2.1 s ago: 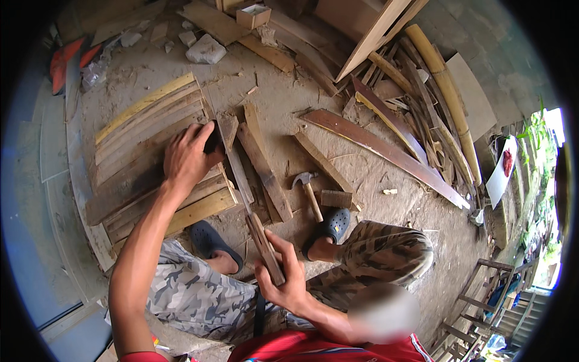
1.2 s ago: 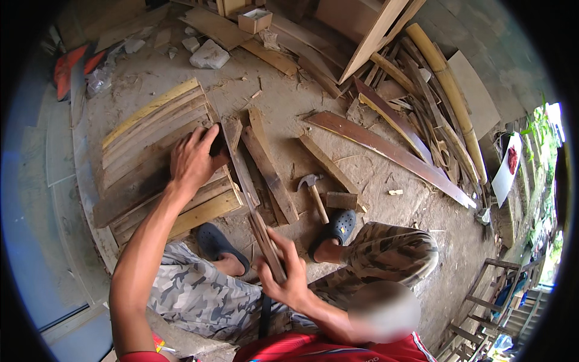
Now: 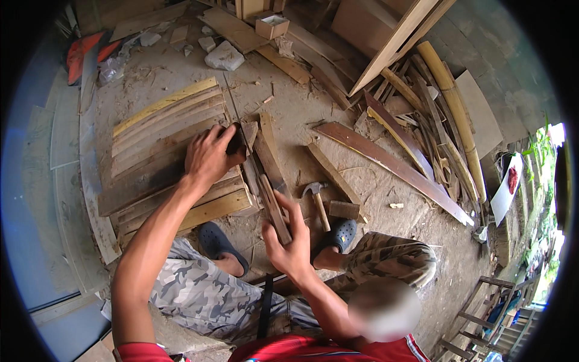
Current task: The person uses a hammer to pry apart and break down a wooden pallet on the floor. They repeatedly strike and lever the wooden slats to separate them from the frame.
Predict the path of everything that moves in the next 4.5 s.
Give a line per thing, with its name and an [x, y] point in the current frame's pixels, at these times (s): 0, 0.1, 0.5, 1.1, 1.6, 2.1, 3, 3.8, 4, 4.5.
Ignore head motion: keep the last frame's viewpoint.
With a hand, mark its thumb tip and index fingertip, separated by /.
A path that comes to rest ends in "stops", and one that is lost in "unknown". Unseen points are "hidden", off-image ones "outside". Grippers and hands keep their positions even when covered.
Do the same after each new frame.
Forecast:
hand saw with wooden handle: [254, 165] [252, 168] [251, 165] [255, 180] [255, 183] [256, 192] [257, 187] [254, 166] [268, 202] [270, 203]
right hand: [268, 230]/[280, 198] [264, 232]/[278, 199] [262, 228]/[275, 195] [265, 247]/[278, 214] [264, 245]/[275, 213] [270, 257]/[281, 225] [270, 255]/[282, 220] [266, 233]/[280, 198] [281, 272]/[294, 238] [283, 273]/[295, 239]

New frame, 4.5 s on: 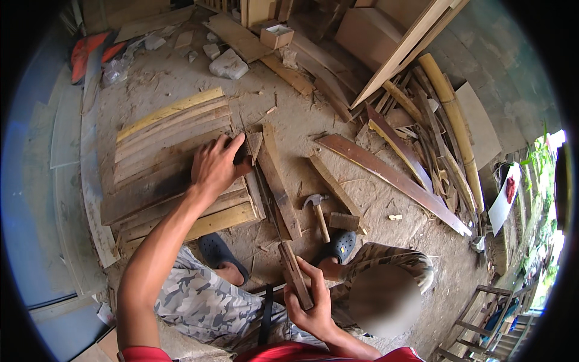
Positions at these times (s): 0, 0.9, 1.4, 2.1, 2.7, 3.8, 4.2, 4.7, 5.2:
hand saw with wooden handle: [273, 215] [268, 217] [264, 217] [257, 195] [274, 224] [269, 188] [273, 207] [267, 200] [257, 189]
left hand: [248, 166]/[239, 135] [238, 164]/[234, 133] [237, 161]/[233, 132] [237, 165]/[232, 136] [248, 163]/[242, 134] [245, 161]/[241, 133] [248, 164]/[241, 133] [239, 163]/[236, 134] [234, 163]/[232, 133]
right hand: [286, 283]/[297, 250] [280, 284]/[293, 250] [273, 283]/[287, 251] [270, 263]/[281, 230] [284, 282]/[296, 255] [277, 251]/[287, 219] [285, 274]/[295, 243] [274, 266]/[286, 230] [264, 260]/[280, 221]

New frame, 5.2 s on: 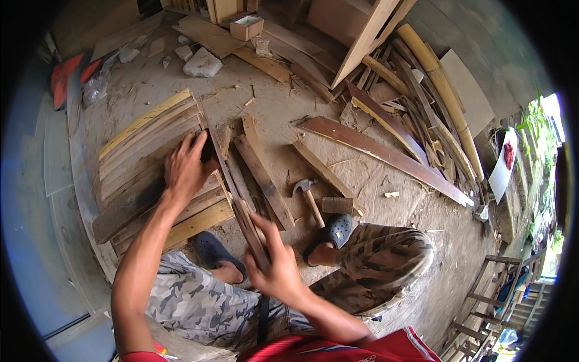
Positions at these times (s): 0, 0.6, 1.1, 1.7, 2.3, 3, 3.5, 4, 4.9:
hand saw with wooden handle: [231, 186] [231, 186] [238, 197] [251, 219] [234, 172] [246, 196] [247, 199] [248, 209] [244, 199]
right hand: [248, 257]/[258, 215] [250, 261]/[260, 219] [259, 266]/[264, 228] [273, 282]/[279, 247] [254, 239]/[262, 202] [265, 263]/[272, 230] [265, 266]/[273, 233] [268, 273]/[274, 240] [267, 267]/[273, 230]

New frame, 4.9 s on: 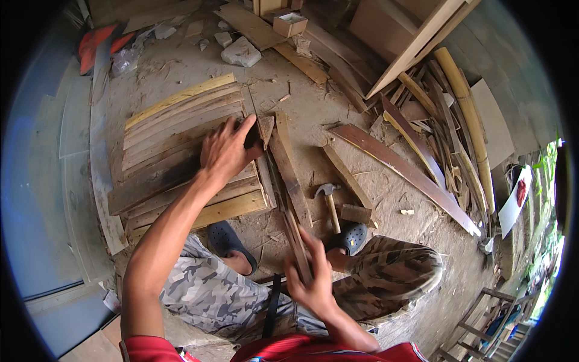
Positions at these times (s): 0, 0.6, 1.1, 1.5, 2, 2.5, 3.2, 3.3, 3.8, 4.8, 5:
hand saw with wooden handle: [279, 192] [287, 207] [286, 211] [288, 217] [283, 213] [288, 205] [273, 172] [284, 196] [280, 193] [282, 212] [271, 169]
left hand: [255, 149]/[249, 117] [262, 147]/[253, 113] [257, 147]/[250, 114] [255, 144]/[249, 114] [252, 142]/[248, 115] [255, 144]/[250, 115] [250, 138]/[250, 117] stops
right hand: [290, 263]/[303, 227] [299, 283]/[314, 249] [301, 282]/[313, 244] [300, 285]/[314, 247] [292, 281]/[307, 245] [295, 272]/[309, 238] [286, 239]/[298, 205] [294, 268]/[307, 237] [289, 261]/[302, 228] [295, 276]/[308, 243] [282, 238]/[294, 203]

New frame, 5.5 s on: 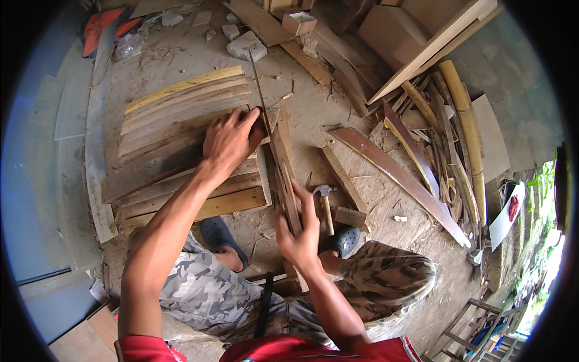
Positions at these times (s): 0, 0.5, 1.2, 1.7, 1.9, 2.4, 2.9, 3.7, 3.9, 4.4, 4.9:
hand saw with wooden handle: [276, 156] [276, 170] [279, 182] [285, 185] [281, 186] [275, 177] [272, 154] [291, 204] [275, 145] [276, 151] [279, 160]
right hand: [283, 221]/[295, 189] [286, 235]/[301, 203] [290, 251]/[304, 215] [298, 257]/[311, 220] [289, 255]/[303, 216] [277, 249]/[295, 210] [276, 226]/[292, 190] [302, 272]/[316, 238] [285, 213]/[298, 177] [282, 222]/[296, 184] [285, 234]/[300, 193]

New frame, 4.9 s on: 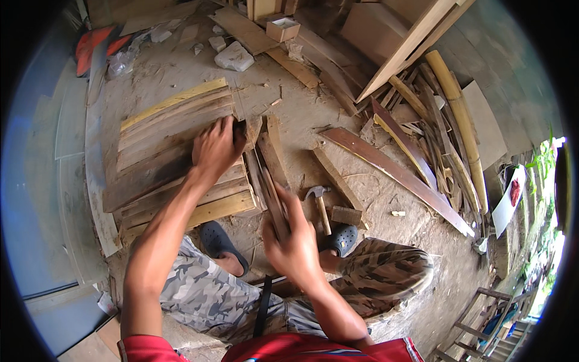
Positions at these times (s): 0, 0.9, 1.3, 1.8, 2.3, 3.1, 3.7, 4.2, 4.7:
hand saw with wooden handle: [259, 163] [251, 139] [256, 163] [249, 158] [256, 152] [267, 184] [262, 171] [253, 157] [248, 147]
right hand: [271, 232]/[282, 193] [260, 193]/[271, 160] [263, 225]/[276, 190] [260, 234]/[272, 198] [267, 219]/[276, 184] [281, 251]/[292, 217] [272, 232]/[287, 199] [263, 209]/[274, 177] [260, 210]/[268, 176]

